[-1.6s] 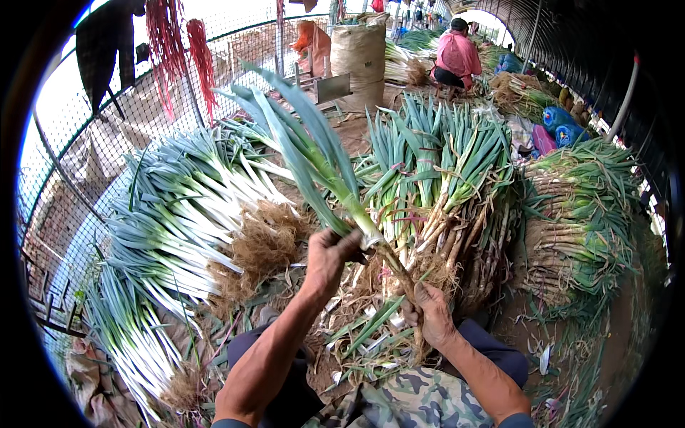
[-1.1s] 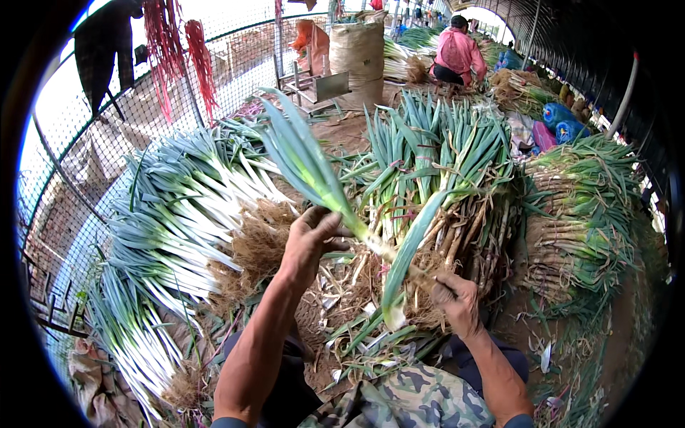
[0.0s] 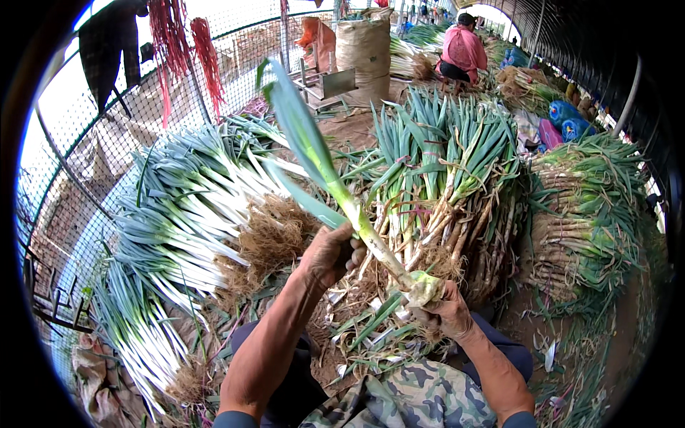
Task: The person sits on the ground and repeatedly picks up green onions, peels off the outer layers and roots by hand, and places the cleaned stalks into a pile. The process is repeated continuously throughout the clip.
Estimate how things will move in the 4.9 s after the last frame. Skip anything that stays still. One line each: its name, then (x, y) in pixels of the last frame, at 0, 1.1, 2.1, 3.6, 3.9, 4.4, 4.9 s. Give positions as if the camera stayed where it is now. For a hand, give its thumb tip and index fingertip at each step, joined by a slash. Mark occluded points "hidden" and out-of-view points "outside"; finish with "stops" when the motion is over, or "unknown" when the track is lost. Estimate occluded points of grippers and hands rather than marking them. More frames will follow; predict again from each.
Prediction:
green onion with thick stalk: (356, 217) (352, 212) (354, 192) (368, 204) (376, 219) (348, 213) (329, 216)
left hand: (354, 217)/(361, 223) (359, 230)/(364, 218) (362, 211)/(371, 206) (388, 233)/(384, 220) (393, 243)/(385, 230) (356, 214)/(354, 210) (330, 204)/(331, 200)
right hand: (422, 298)/(416, 305) (411, 291)/(414, 273) (419, 281)/(415, 294) (414, 279)/(409, 299) (388, 292)/(401, 272) (382, 366)/(385, 361) (361, 322)/(365, 317)

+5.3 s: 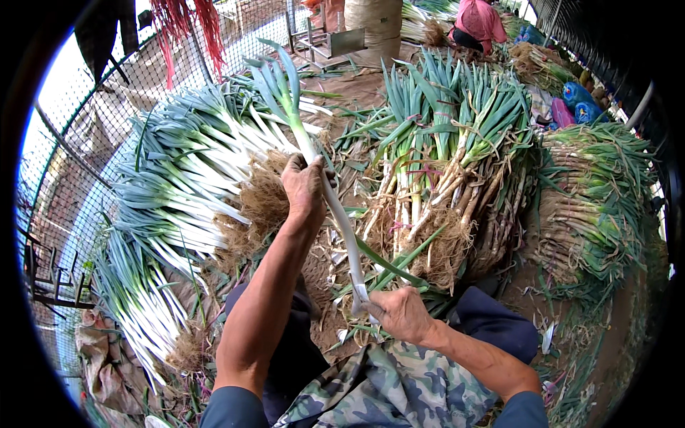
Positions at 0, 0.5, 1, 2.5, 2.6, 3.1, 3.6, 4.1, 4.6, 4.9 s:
green onion with thick stalk: (318, 171) (301, 170) (388, 175) (373, 175) (373, 175) (372, 174) (341, 171) (277, 181) (264, 177) (141, 256)
left hand: (319, 156)/(317, 157) (290, 141)/(301, 146) (388, 177)/(391, 188) (395, 179)/(391, 191) (394, 179)/(390, 190) (390, 175)/(394, 188) (340, 151)/(353, 164) (277, 142)/(281, 154) (291, 180)/(289, 183) (148, 250)/(154, 252)
right hand: (364, 307)/(374, 305) (414, 316)/(418, 308) (380, 253)/(376, 243) (387, 246)/(397, 248) (388, 244)/(398, 245) (397, 243)/(402, 244) (378, 316)/(364, 313) (415, 354)/(414, 341) (415, 327)/(417, 313) (397, 319)/(387, 297)

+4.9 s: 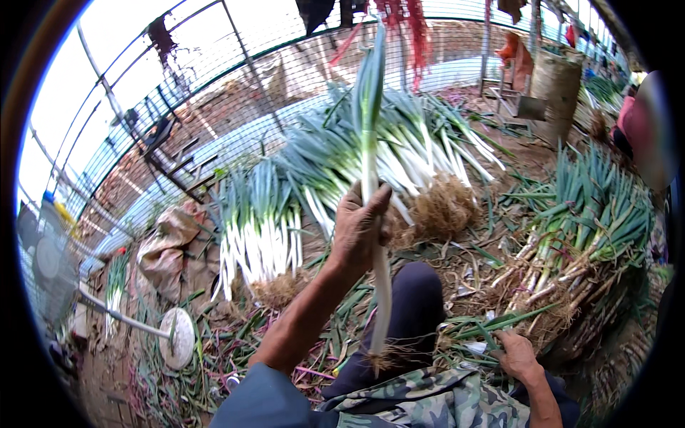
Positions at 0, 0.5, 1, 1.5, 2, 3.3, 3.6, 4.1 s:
green onion with long stalk: hidden hidden (598, 256) (585, 250) (630, 220) (570, 218) (572, 221) (568, 230)
left hand: (385, 186)/(383, 192) (232, 181)/(217, 174) (550, 227)/(545, 211) (539, 236)/(538, 230) (548, 262)/(547, 270) (523, 202)/(518, 211) (526, 203)/(520, 209) (523, 223)/(519, 227)
right hand: (493, 354)/(496, 333) (488, 359)/(491, 344) (535, 321)/(546, 304) (558, 284)/(560, 281) (540, 299)/(543, 294) (530, 309)/(538, 300) (529, 307)/(539, 294) (530, 309)/(536, 300)

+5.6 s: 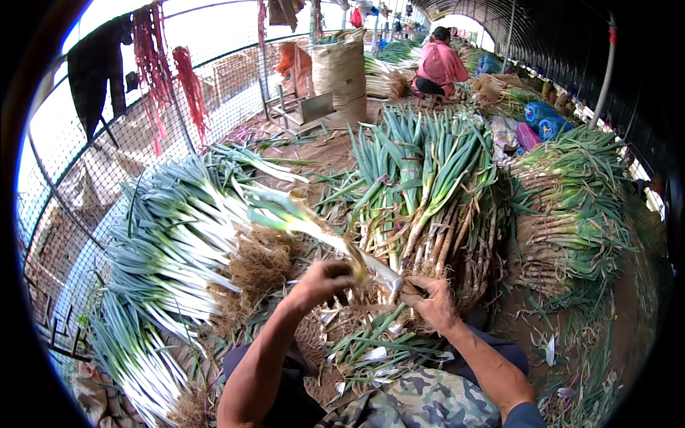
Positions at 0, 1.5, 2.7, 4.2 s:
green onion with long stalk: (334, 242) (326, 225) (349, 213) (296, 257)
left hand: (360, 284)/(358, 276) (340, 249)/(340, 236) (370, 273)/(363, 248) (282, 228)/(291, 231)
right hand: (405, 296)/(404, 282) (405, 290)/(398, 301) (416, 279)/(408, 297) (368, 339)/(371, 349)

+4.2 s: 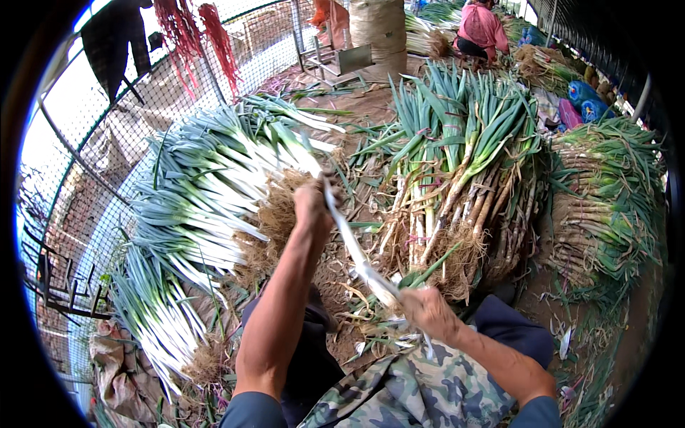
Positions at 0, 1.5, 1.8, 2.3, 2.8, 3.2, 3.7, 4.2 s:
green onion with long stalk: (330, 203) (126, 334) hidden hidden hidden hidden hidden hidden
green onion with slender stalk: (452, 196) (452, 196) (452, 196) (452, 196) (451, 184) (382, 205) (375, 193) (376, 189)
left hand: (316, 172)/(326, 176) (112, 305)/(109, 307) (260, 200)/(250, 181) (375, 210)/(371, 197) (385, 205)/(386, 198) (384, 204)/(387, 200) (360, 179)/(370, 176) (339, 174)/(353, 174)
right hand: (399, 299)/(399, 310) (417, 341)/(416, 326) (411, 333)/(413, 330) (422, 261)/(428, 243) (426, 231)/(430, 231) (396, 329)/(401, 310) (418, 301)/(420, 288) (429, 290)/(406, 301)

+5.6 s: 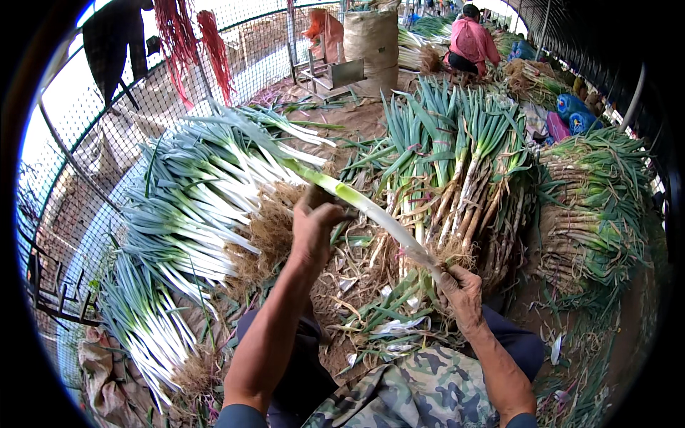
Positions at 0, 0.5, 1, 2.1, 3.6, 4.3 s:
green onion with slender stalk: (362, 203) (357, 208) (377, 210) (360, 176) (366, 180) (419, 169)
left hand: (346, 204)/(348, 192) (340, 203)/(342, 217) (435, 311)/(438, 313) (411, 238)/(411, 239) (388, 226)/(391, 232) (389, 280)/(381, 280)
right hand: (441, 272)/(435, 279) (437, 273)/(444, 275) (439, 267)/(435, 274) (445, 274)/(435, 290) (448, 276)/(437, 295) (458, 263)/(451, 274)

